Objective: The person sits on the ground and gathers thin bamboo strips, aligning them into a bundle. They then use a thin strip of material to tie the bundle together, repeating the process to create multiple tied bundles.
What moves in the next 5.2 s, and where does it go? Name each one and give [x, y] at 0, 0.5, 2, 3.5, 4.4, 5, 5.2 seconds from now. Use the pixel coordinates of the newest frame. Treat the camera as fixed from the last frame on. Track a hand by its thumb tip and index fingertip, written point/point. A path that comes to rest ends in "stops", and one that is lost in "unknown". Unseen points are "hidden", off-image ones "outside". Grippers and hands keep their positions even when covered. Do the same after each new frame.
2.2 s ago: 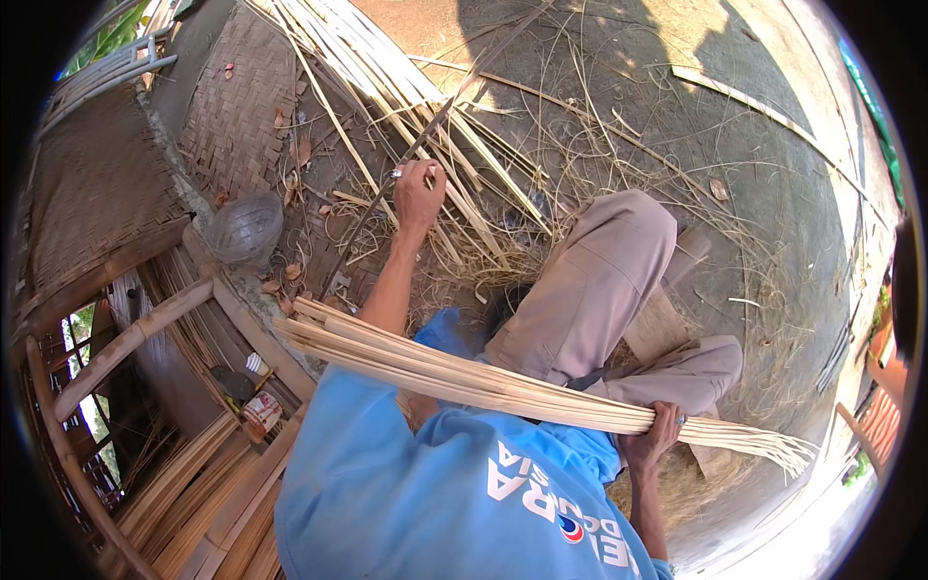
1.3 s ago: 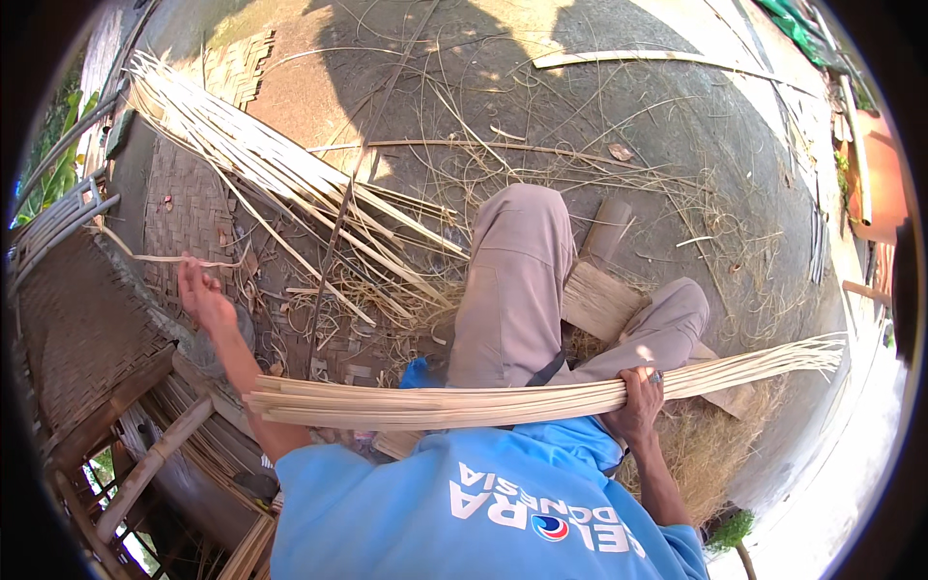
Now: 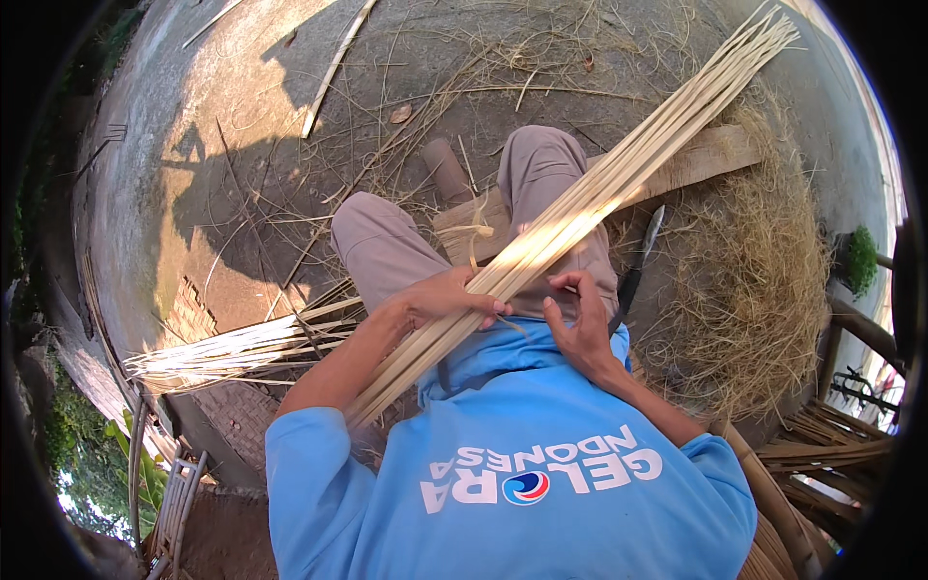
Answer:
bundle of pale bamboo strips: [500, 278] [485, 255] [502, 258] [497, 263] [493, 269] [492, 265] [504, 247]
thin flexible tying strip: [476, 254] [459, 245] [478, 255] [484, 272] [494, 267] [490, 266] [505, 259]
left hand: [505, 310]/[511, 296] [488, 282]/[496, 269] [500, 256]/[497, 277] [502, 264]/[494, 270] [478, 312]/[455, 310] [488, 284]/[469, 254] [507, 272]/[510, 253]
right hand: [541, 308]/[549, 270] [498, 301]/[489, 313] [486, 230]/[464, 223] [489, 293]/[500, 278] [451, 252]/[452, 244] [514, 283]/[524, 284] [513, 262]/[517, 267]

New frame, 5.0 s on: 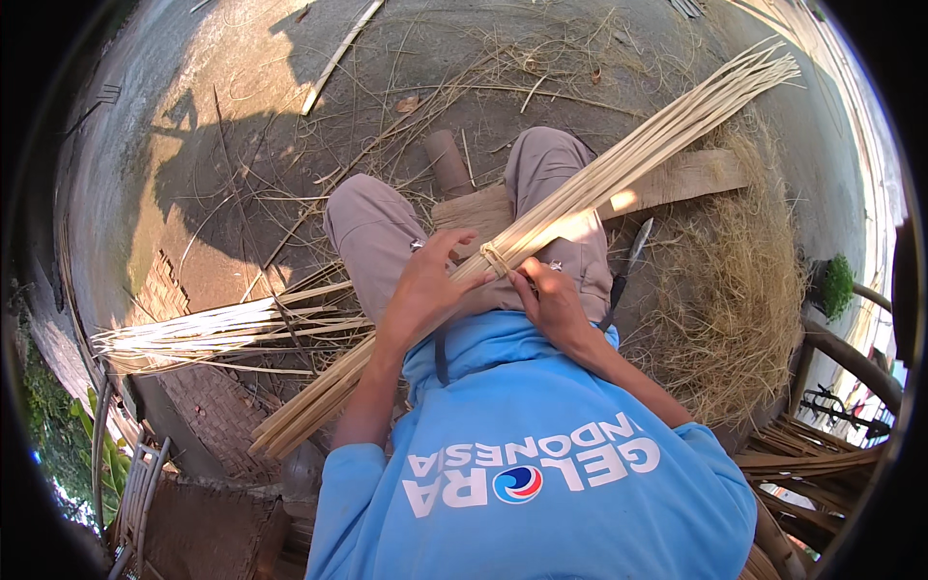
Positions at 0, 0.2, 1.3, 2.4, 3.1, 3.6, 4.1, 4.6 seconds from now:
bundle of pale bamboo strips: [496, 257] [511, 240] [515, 232] [512, 235] [499, 252] [501, 243] [493, 240] [493, 240]
thin flexible tying strip: [494, 258] [510, 251] [507, 232] [512, 261] [486, 262] [486, 255] [473, 256] [474, 255]
left hand: [492, 275]/[473, 244] [513, 264]/[517, 246] [512, 229]/[505, 222] [516, 255]/[514, 245] [489, 253]/[472, 202] [390, 372]/[352, 325] [367, 330]/[357, 321] [380, 333]/[367, 324]
right hand: [516, 277]/[525, 279] [520, 255]/[521, 261] [636, 133]/[636, 139] [529, 250]/[529, 256] [503, 289]/[504, 284] [644, 144]/[614, 138] [661, 111]/[646, 107] [659, 111]/[645, 109]

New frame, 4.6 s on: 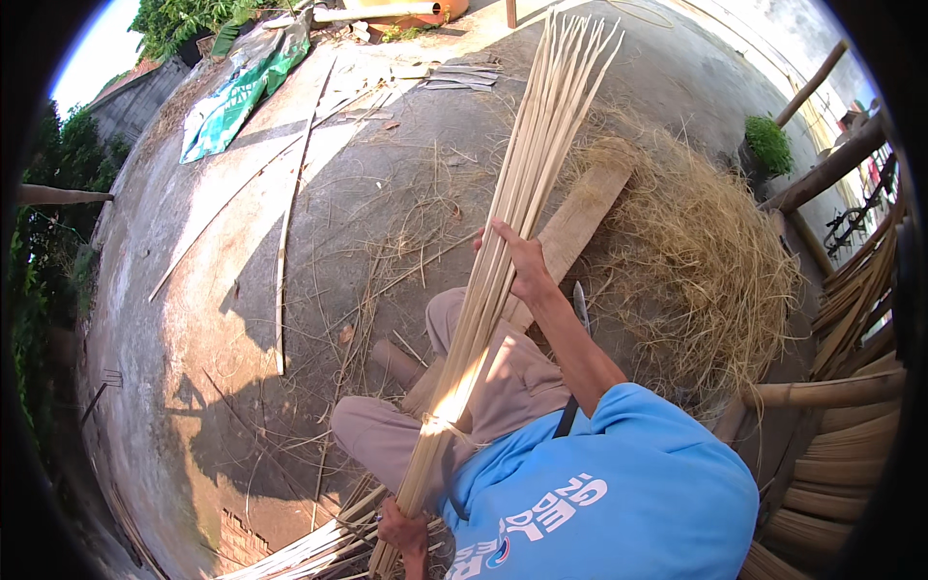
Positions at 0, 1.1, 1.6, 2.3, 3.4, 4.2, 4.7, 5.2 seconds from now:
bundle of pale bamboo strips: [445, 406] [452, 400] [453, 322] [410, 242] [427, 280] stops
thin flexible tying strip: [438, 423] [450, 415] [458, 322] [414, 241] [429, 277] stops
long brown bamboo stick: [257, 439] [257, 439] [257, 439] [257, 439] [257, 439] [257, 439] [341, 514] [324, 540]
left hand: [417, 507]/[403, 505] [426, 493]/[408, 492] [407, 439]/[393, 436] [350, 333]/[341, 327] [386, 366]/[372, 358] [337, 492]/[334, 494] [408, 550]/[402, 558] [416, 574]/[420, 571]
right hand: [493, 223]/[487, 228] [502, 219]/[498, 222] [509, 182]/[501, 192] [574, 322]/[562, 332] [556, 280]/[554, 283] [350, 408]/[348, 402] [399, 413]/[400, 412] [380, 416]/[381, 413]

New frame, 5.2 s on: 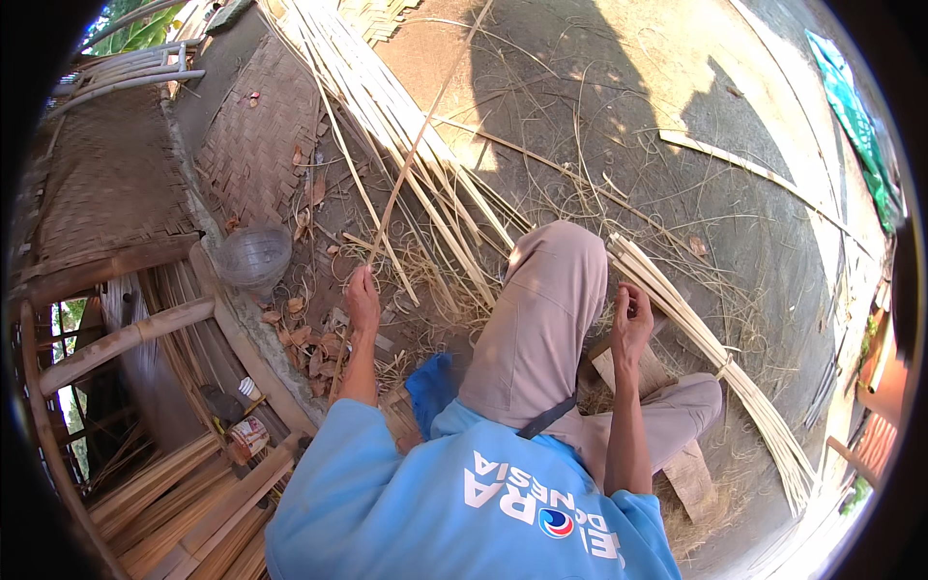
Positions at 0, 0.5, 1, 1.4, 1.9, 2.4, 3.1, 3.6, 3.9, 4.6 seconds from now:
bundle of pale and dark bamboo strips: [394, 123] [394, 123] [394, 123] [394, 123] [401, 127] [408, 136] [441, 81] [535, 59] [693, 158] [627, 235]
long brown bamboo stick: [416, 145] [308, 179] [298, 233] stops
left hand: [365, 269]/[367, 269] [357, 303]/[367, 303] [380, 270]/[370, 267] [387, 213]/[394, 229] [418, 182]/[436, 197] [446, 155]/[469, 164] [498, 63]/[509, 78] [612, 60]/[621, 72] [765, 212]/[765, 223] [692, 453]/[687, 472]
right hand: [624, 290]/[622, 287] [612, 309]/[609, 307] [543, 238]/[526, 242] [505, 220]/[518, 212] [496, 228]/[508, 235] [515, 220]/[520, 228] [755, 258]/[732, 226] [676, 333]/[659, 329] [625, 305]/[637, 274] [758, 445]/[758, 434]

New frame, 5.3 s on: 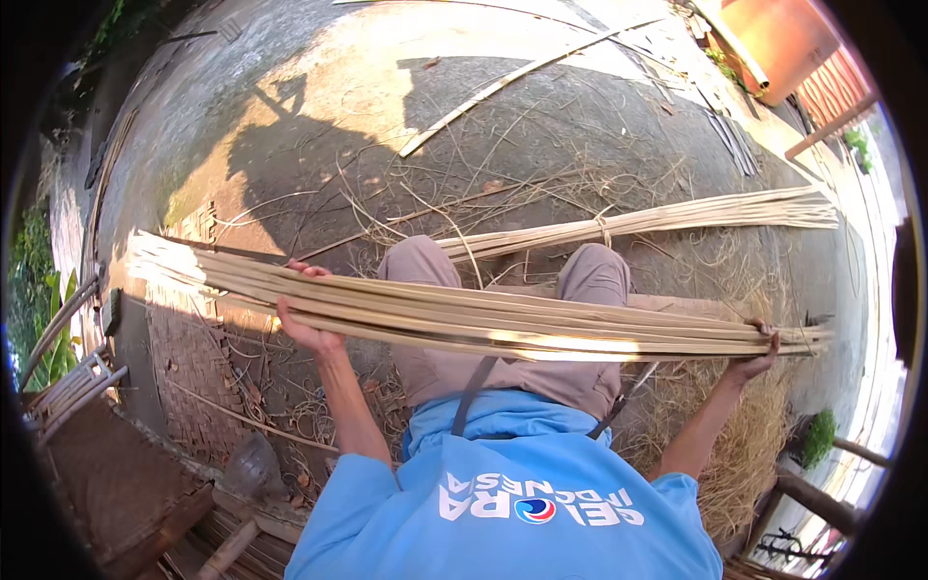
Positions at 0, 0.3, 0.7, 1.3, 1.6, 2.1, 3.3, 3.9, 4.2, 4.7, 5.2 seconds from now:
bundle of pale and dark bamboo strips: [486, 319] [570, 355] [568, 351] [576, 346] [576, 346] [589, 346] [588, 334] stops
left hand: [284, 301]/[293, 264] [299, 343]/[304, 316] [305, 346]/[312, 324] [285, 347]/[283, 367] [384, 259]/[383, 252] [574, 371]/[586, 307] [567, 377]/[583, 308] [564, 378]/[580, 306] [565, 379]/[582, 307] stops
right hand: [777, 336]/[772, 335] [739, 343]/[729, 332] [753, 355]/[730, 334] [772, 384]/[760, 377] [780, 365]/[771, 368] [765, 473]/[753, 477] [791, 406]/[782, 400] [748, 359]/[740, 357] [771, 415]/[762, 410] [801, 339]/[811, 343] [796, 402]/[795, 411]

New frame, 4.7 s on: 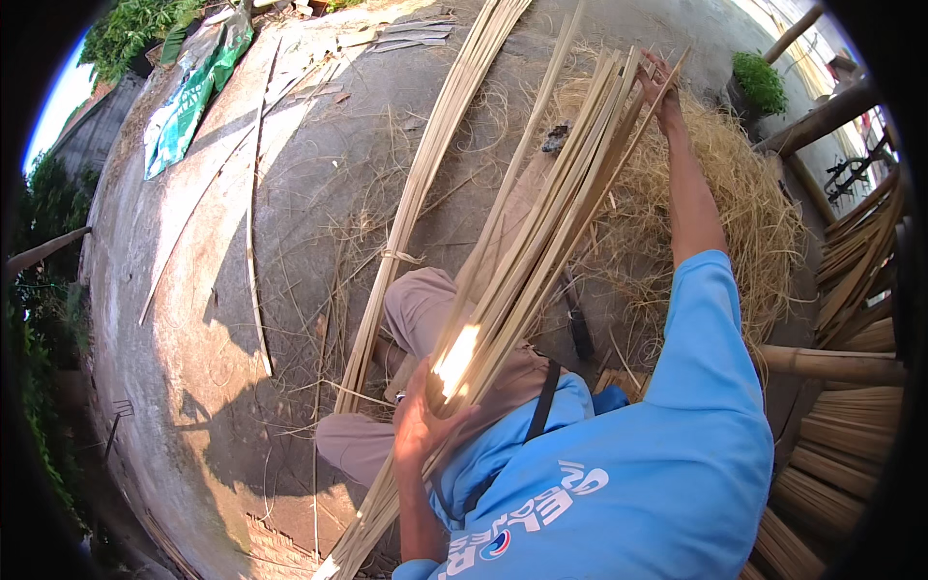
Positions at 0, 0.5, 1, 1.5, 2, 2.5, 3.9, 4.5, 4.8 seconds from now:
left hand: [476, 410]/[425, 360] [476, 411]/[426, 358] [472, 411]/[424, 359] [476, 407]/[426, 358] [475, 414]/[425, 362] [475, 411]/[427, 359] [473, 406]/[440, 365] [471, 399]/[455, 367] [463, 394]/[452, 369]
right hand: [634, 69]/[647, 57] [707, 106]/[717, 111] [656, 78]/[653, 76] [653, 100]/[651, 101] [642, 74]/[622, 68] [721, 150]/[714, 148] [625, 238]/[637, 230] [589, 195]/[581, 196] [566, 207]/[562, 196]

